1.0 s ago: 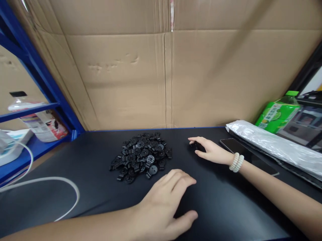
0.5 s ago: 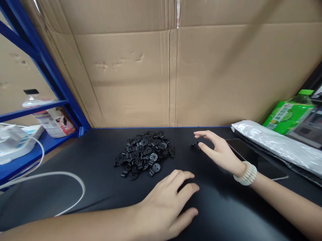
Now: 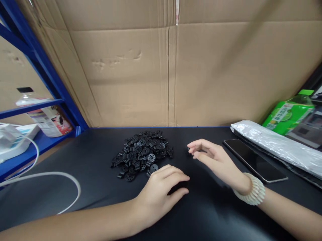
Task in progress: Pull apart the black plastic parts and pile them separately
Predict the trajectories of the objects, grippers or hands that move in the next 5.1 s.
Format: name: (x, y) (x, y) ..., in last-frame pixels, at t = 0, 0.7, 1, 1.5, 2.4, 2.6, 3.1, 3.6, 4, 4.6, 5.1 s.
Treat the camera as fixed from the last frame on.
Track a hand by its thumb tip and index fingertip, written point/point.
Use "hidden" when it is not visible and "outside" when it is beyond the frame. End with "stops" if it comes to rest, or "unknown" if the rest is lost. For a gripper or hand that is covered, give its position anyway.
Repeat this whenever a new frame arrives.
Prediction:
black plastic clip: hidden (181, 178) (182, 182) (185, 188) (184, 178) (183, 169) (193, 155) hidden hidden hidden hidden
left hand: (186, 189)/(191, 182) (182, 182)/(189, 176) (185, 187)/(191, 182) (182, 190)/(191, 189) (174, 174)/(183, 168) (177, 168)/(180, 165) (176, 175)/(182, 173) (181, 203)/(186, 190) (192, 225)/(186, 185) (183, 199)/(185, 182) (182, 195)/(183, 175)
right hand: (193, 153)/(189, 148) (183, 178)/(176, 177) (183, 181)/(177, 182) (186, 191)/(182, 189) (190, 192)/(173, 171) (193, 181)/(179, 161) (197, 160)/(186, 153) (194, 164)/(181, 154) (194, 164)/(184, 160) (196, 157)/(186, 153) (196, 157)/(187, 155)

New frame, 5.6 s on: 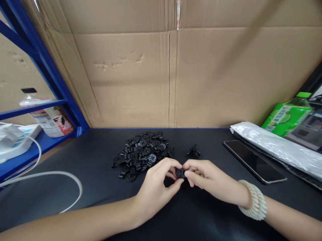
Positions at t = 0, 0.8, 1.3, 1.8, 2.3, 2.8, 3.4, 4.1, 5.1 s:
black plastic clip: (180, 173) (185, 181) (184, 171) (195, 152) hidden hidden hidden hidden hidden
black plastic clip: hidden hidden hidden hidden hidden (179, 173) (183, 177) (182, 177) (185, 188)
left hand: (180, 180)/(184, 173) (190, 189)/(192, 178) (179, 172)/(177, 173) (177, 180)/(184, 183) (159, 162)/(157, 162) (181, 176)/(184, 173) (186, 183)/(189, 177) (185, 182)/(189, 178) (192, 192)/(191, 190)
right hand: (184, 172)/(184, 177) (184, 181)/(176, 182) (190, 181)/(178, 166) (198, 162)/(191, 148) (193, 158)/(186, 154) (187, 160)/(181, 166) (184, 181)/(178, 178) (186, 181)/(180, 177) (193, 195)/(186, 183)

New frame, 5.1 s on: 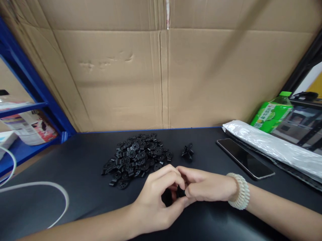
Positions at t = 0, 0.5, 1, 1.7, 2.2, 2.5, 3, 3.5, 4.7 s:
black plastic clip: (180, 192) (181, 196) (181, 196) (183, 166) (191, 149) hidden hidden hidden hidden
black plastic clip: (158, 166) (158, 166) (158, 166) (158, 166) (158, 166) (164, 169) (174, 176) (177, 178) (176, 185)
left hand: (187, 197)/(187, 195) (188, 199)/(189, 200) (185, 201)/(188, 201) (168, 177)/(174, 177) (177, 205)/(189, 198) (177, 205)/(180, 180) (178, 201)/(186, 187) (171, 182)/(176, 182) (182, 192)/(186, 183)
right hand: (189, 199)/(181, 188) (187, 198)/(181, 189) (188, 201)/(179, 188) (192, 174)/(184, 157) (196, 155)/(184, 141) (197, 157)/(189, 157) (196, 159)/(186, 158) (180, 181)/(175, 178) (181, 192)/(172, 181)

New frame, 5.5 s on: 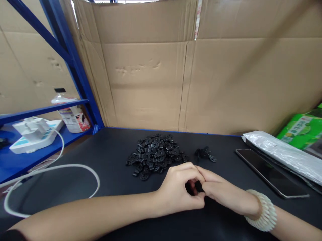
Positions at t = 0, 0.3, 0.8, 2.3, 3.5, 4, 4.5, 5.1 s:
black plastic clip: (199, 187) (198, 186) (200, 185) (205, 153) hidden hidden hidden hidden
black plastic clip: hidden hidden hidden hidden (194, 176) (197, 179) (196, 181) (196, 184)
left hand: (200, 196)/(205, 190) (200, 194)/(205, 190) (195, 183)/(203, 181) (197, 196)/(200, 181) (197, 181)/(200, 174) (196, 183)/(205, 177) (196, 185)/(204, 179) (198, 189)/(204, 184)
right hand: (204, 191)/(193, 184) (204, 192)/(195, 184) (205, 194)/(188, 179) (222, 154)/(209, 152) (201, 177)/(190, 174) (199, 179)/(193, 176) (199, 181)/(192, 177) (199, 185)/(191, 178)

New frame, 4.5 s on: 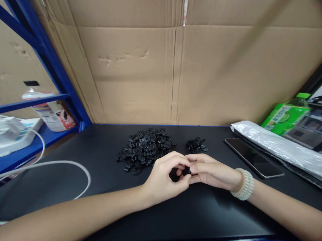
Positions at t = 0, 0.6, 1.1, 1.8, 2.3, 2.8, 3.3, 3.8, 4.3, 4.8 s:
black plastic clip: (186, 171) (186, 174) (186, 175) (188, 176) (189, 174) (187, 161) (198, 139) hidden hidden hidden
left hand: (186, 175)/(194, 169) (188, 178)/(193, 173) (188, 181)/(193, 177) (188, 183)/(193, 179) (184, 179)/(188, 178) (178, 159)/(178, 159) (184, 179)/(192, 172) (187, 188)/(189, 175) (186, 181)/(175, 157) (186, 179)/(195, 158)
right hand: (189, 171)/(182, 168) (189, 175)/(181, 169) (190, 179)/(183, 172) (187, 179)/(186, 172) (190, 181)/(185, 172) (193, 168)/(182, 149) (203, 147)/(196, 135) (201, 145)/(197, 148) (198, 151)/(195, 152) (190, 158)/(186, 157)

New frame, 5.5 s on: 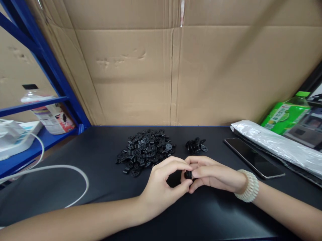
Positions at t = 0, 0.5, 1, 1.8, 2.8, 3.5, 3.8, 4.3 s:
black plastic clip: (188, 175) (187, 179) (187, 180) (187, 164) (198, 145) hidden hidden hidden
left hand: (189, 179)/(195, 171) (191, 184)/(197, 180) (190, 185)/(198, 184) (178, 163)/(182, 158) (184, 182)/(192, 180) (189, 175)/(190, 167) (192, 181)/(194, 170) (194, 185)/(192, 173)
right hand: (190, 175)/(187, 173) (191, 183)/(183, 172) (192, 184)/(183, 177) (192, 171)/(182, 157) (206, 140)/(200, 136) (188, 174)/(179, 165) (187, 173)/(179, 166) (188, 177)/(179, 170)

